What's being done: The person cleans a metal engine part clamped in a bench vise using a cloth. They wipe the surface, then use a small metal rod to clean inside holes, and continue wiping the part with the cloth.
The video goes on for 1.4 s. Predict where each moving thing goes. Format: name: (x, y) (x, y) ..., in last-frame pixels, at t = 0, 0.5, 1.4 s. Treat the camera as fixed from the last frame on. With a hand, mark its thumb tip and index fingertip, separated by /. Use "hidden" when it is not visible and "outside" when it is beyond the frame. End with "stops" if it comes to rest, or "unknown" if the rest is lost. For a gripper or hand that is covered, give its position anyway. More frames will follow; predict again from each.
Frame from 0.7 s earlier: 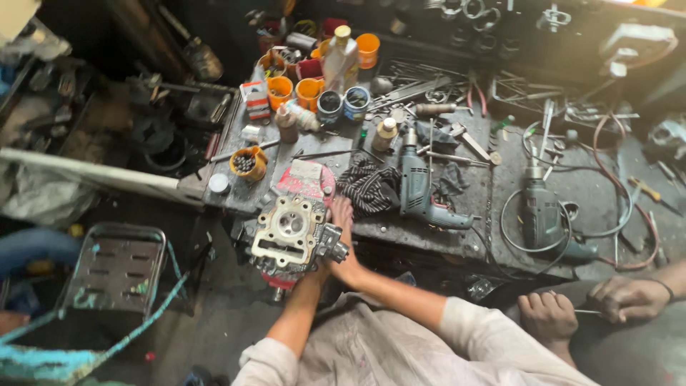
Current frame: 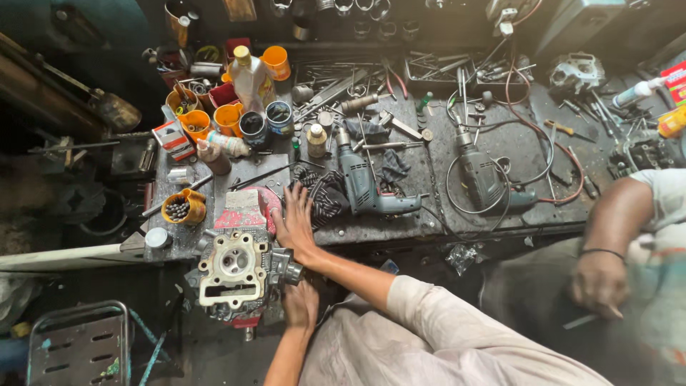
left hand: (293, 259)/(298, 245) (297, 259)/(305, 246) (289, 283)/(302, 274)
right hand: (271, 223)/(284, 196) (276, 230)/(286, 200) (257, 235)/(267, 203)

